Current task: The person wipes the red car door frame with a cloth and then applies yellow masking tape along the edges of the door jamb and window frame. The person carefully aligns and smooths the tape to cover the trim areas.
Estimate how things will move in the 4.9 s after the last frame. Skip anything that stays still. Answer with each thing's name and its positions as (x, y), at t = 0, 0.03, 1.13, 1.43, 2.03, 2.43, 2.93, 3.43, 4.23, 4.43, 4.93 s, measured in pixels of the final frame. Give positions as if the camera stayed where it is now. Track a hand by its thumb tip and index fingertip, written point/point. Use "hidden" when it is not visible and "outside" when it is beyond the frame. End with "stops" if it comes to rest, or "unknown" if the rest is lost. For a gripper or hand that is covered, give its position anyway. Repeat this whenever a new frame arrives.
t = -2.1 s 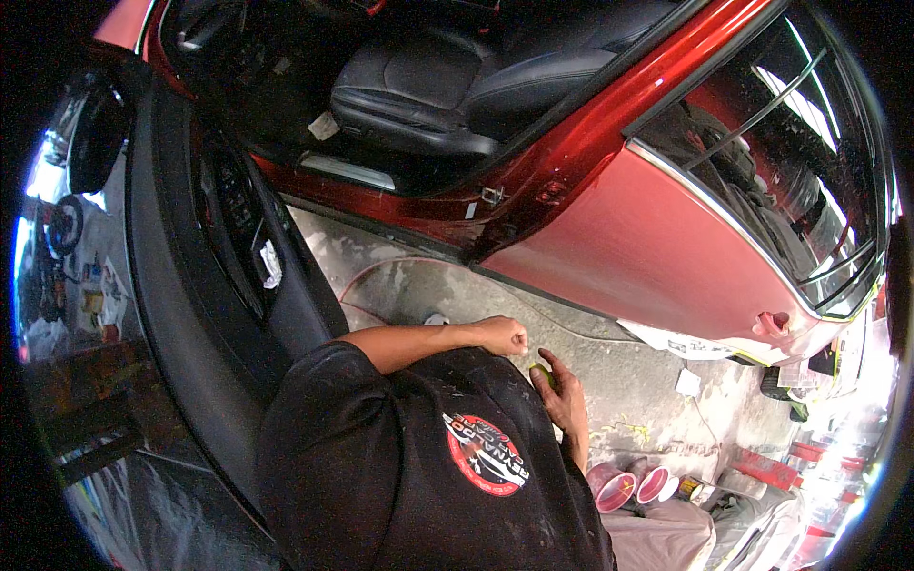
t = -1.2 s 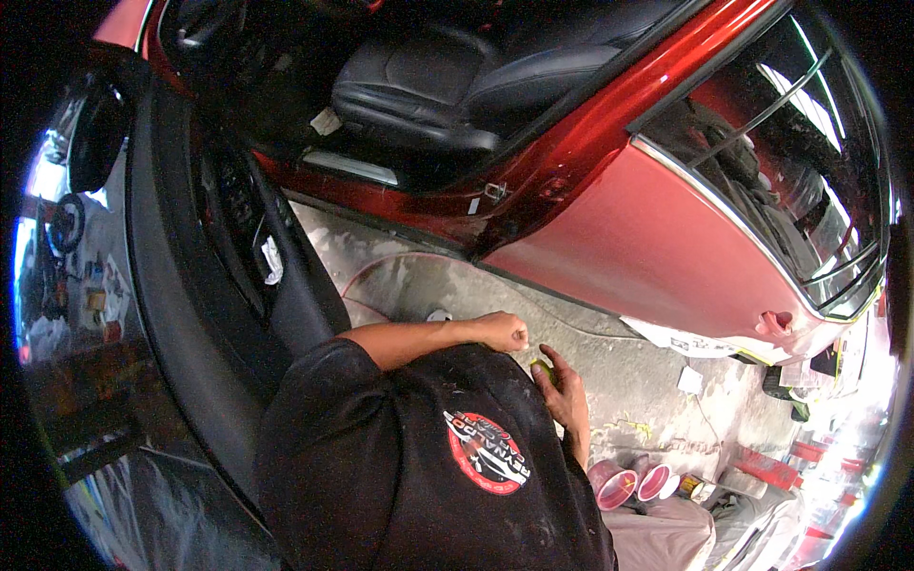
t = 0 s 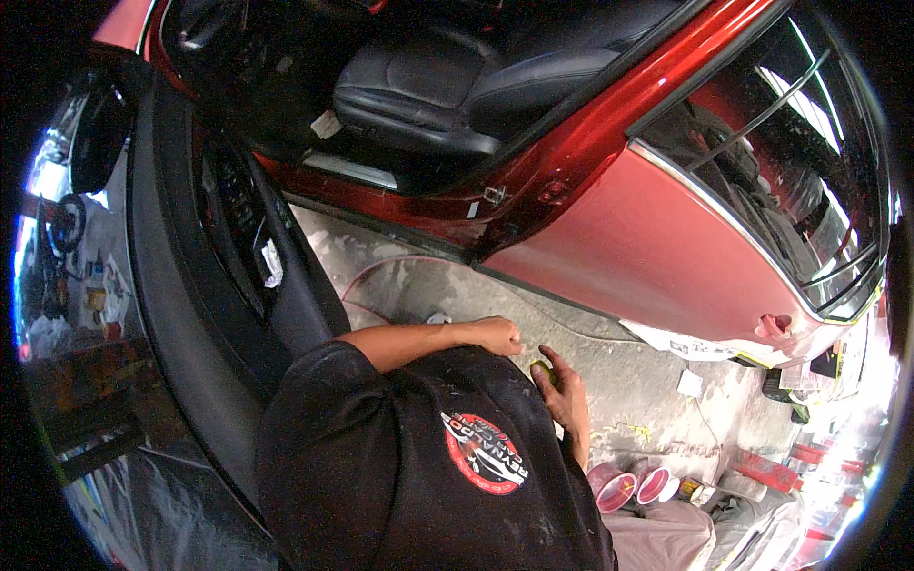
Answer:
left hand: (517, 351)/(504, 349) (517, 351)/(504, 349) (516, 353)/(502, 350) (516, 353)/(502, 350) (511, 353)/(500, 350) (516, 354)/(501, 349) (514, 353)/(501, 351) (514, 355)/(499, 351) (511, 356)/(498, 351) (512, 356)/(497, 351) (540, 258)/(541, 256)

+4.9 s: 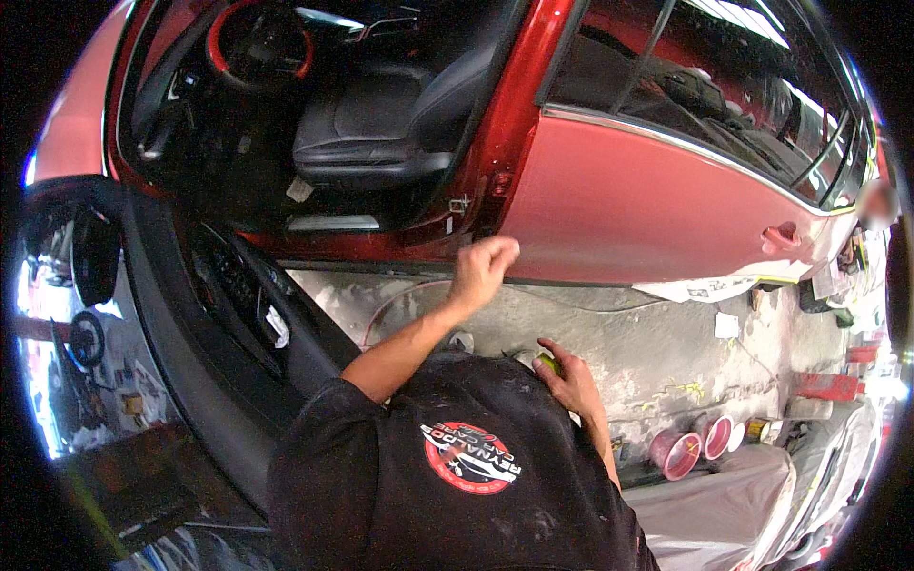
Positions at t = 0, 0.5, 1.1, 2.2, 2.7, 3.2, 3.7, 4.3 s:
yellow masking tape roll: (548, 364) (545, 361) (532, 359) (549, 336) (542, 332) (534, 330) (541, 332) (543, 334)
left hand: (513, 249)/(515, 247) (510, 132)/(527, 111) (503, 201)/(504, 169) (469, 291)/(460, 290) (446, 325)/(436, 332) (440, 323)/(431, 329) stops
right hand: (538, 364)/(543, 342) (538, 362)/(543, 340) (520, 361)/(529, 339) (537, 336)/(542, 316) (532, 333)/(536, 312) (524, 330)/(526, 310) (530, 333)/(535, 312) (532, 333)/(535, 313)

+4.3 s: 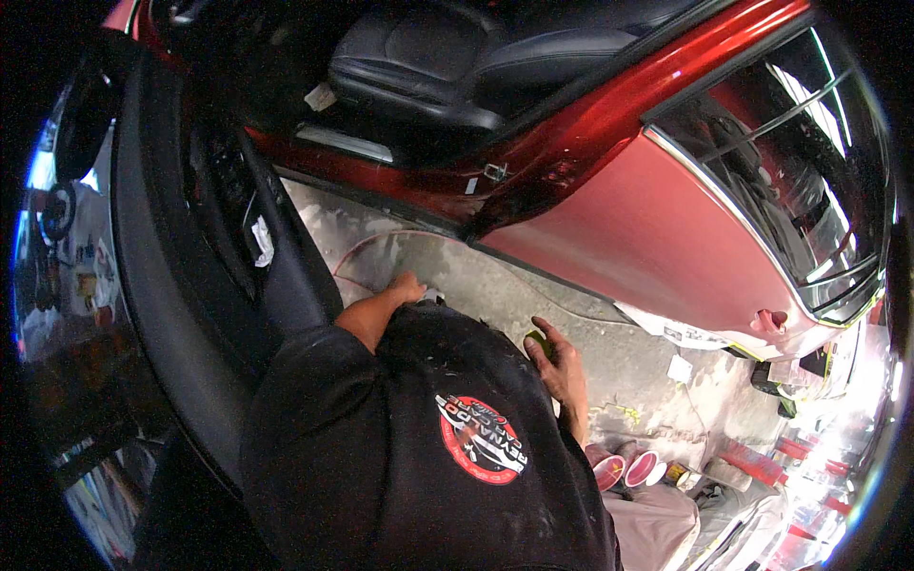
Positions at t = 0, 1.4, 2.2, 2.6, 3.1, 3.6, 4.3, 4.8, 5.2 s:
yellow masking tape roll: (538, 345) (532, 348) (533, 349) (533, 351) (531, 352) (531, 351) (593, 324) (602, 326) (617, 307)
left hand: (428, 289)/(414, 282) (426, 292)/(412, 290) (427, 293)/(413, 289) (425, 293)/(412, 289) (424, 292)/(412, 286) (426, 292)/(413, 288) (555, 279)/(550, 294) (579, 311)/(578, 307) (572, 278)/(569, 274)
right hand: (530, 342)/(536, 322) (524, 350)/(531, 329) (527, 349)/(534, 328) (526, 351)/(533, 329) (524, 352)/(531, 330) (524, 352)/(531, 330) (593, 337)/(591, 294) (600, 337)/(588, 296) (616, 313)/(618, 286)

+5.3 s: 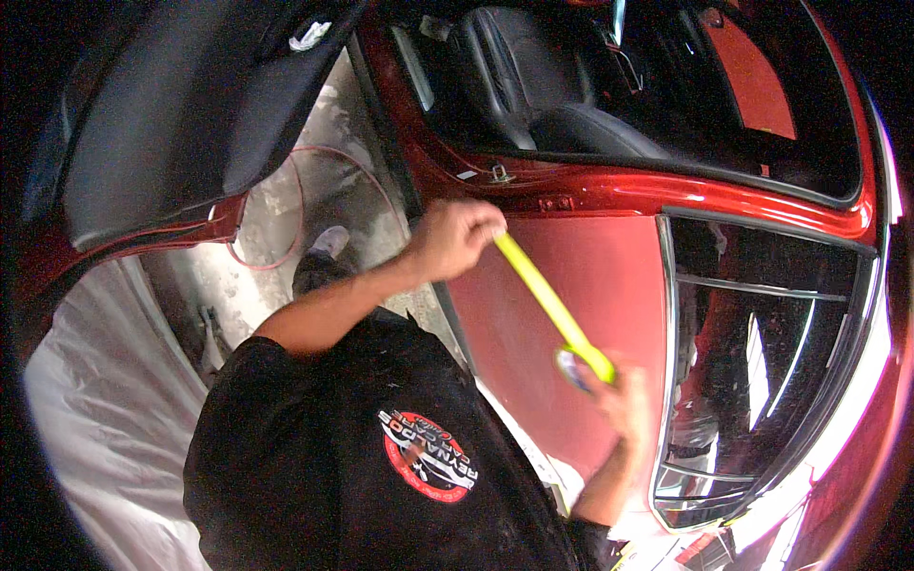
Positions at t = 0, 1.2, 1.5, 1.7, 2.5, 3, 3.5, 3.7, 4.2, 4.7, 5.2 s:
yellow masking tape roll: (586, 367) (761, 252) (757, 251) (757, 252) (749, 242) (744, 237) (737, 216) (732, 214) (727, 205) (730, 207) (737, 218)
left hand: (500, 230)/(499, 227) (552, 226)/(548, 228) (550, 226)/(546, 230) (548, 225)/(547, 230) (556, 215)/(545, 209) (582, 235)/(590, 214) (570, 210)/(576, 206) (588, 217)/(597, 206) (625, 225)/(626, 200) (616, 218)/(615, 199) (604, 229)/(610, 207)
right hand: (581, 370)/(587, 356) (742, 220)/(744, 226) (739, 219)/(742, 228) (740, 221)/(742, 232) (734, 200)/(743, 220) (733, 213)/(735, 220) (734, 206)/(749, 215) (727, 201)/(740, 204) (738, 209)/(742, 212) (719, 176)/(728, 186) (739, 209)/(735, 207)

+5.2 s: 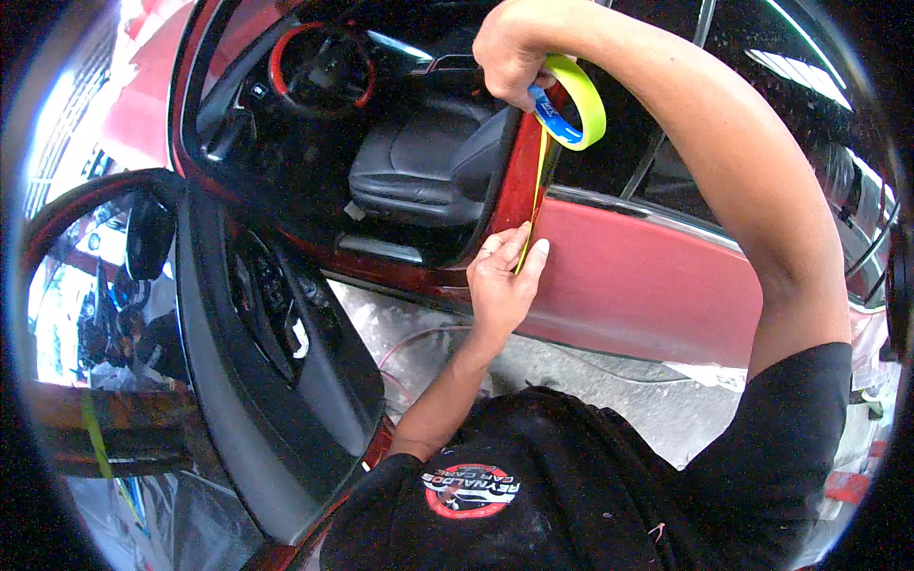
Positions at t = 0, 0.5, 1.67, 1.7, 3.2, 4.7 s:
yellow masking tape roll: (567, 103) (563, 104) (577, 107) (585, 108) (688, 419) (652, 432)
left hand: (539, 247)/(525, 226) (545, 244)/(530, 221) (552, 226)/(528, 190) (549, 228)/(525, 191) (515, 272)/(509, 260) (523, 241)/(518, 233)
right hand: (554, 100)/(555, 99) (568, 101)/(568, 101) (546, 119)/(558, 101) (544, 122)/(557, 104) (680, 405)/(676, 395) (641, 421)/(640, 407)

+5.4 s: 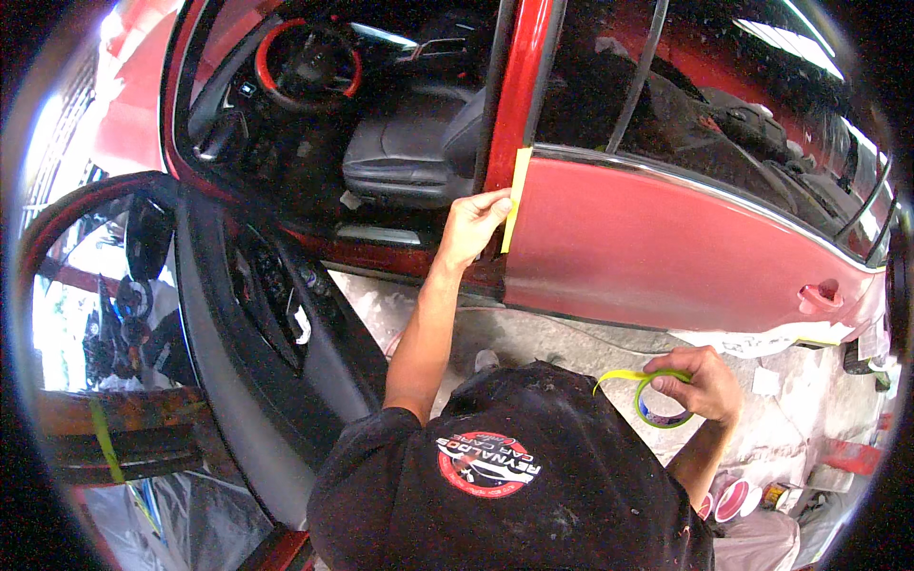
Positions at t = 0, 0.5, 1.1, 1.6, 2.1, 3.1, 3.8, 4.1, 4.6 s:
left hand: (510, 202)/(516, 191) (518, 224)/(513, 209) (507, 216)/(509, 206) (524, 196)/(519, 179) (524, 195)/(520, 180) (522, 207)/(521, 189) (511, 199)/(517, 186) (525, 239)/(521, 215) (522, 235)/(524, 214)
right hand: (654, 388)/(652, 372) (645, 383)/(643, 367) (642, 384)/(641, 366) (641, 386)/(640, 365) (640, 391)/(641, 365) stops

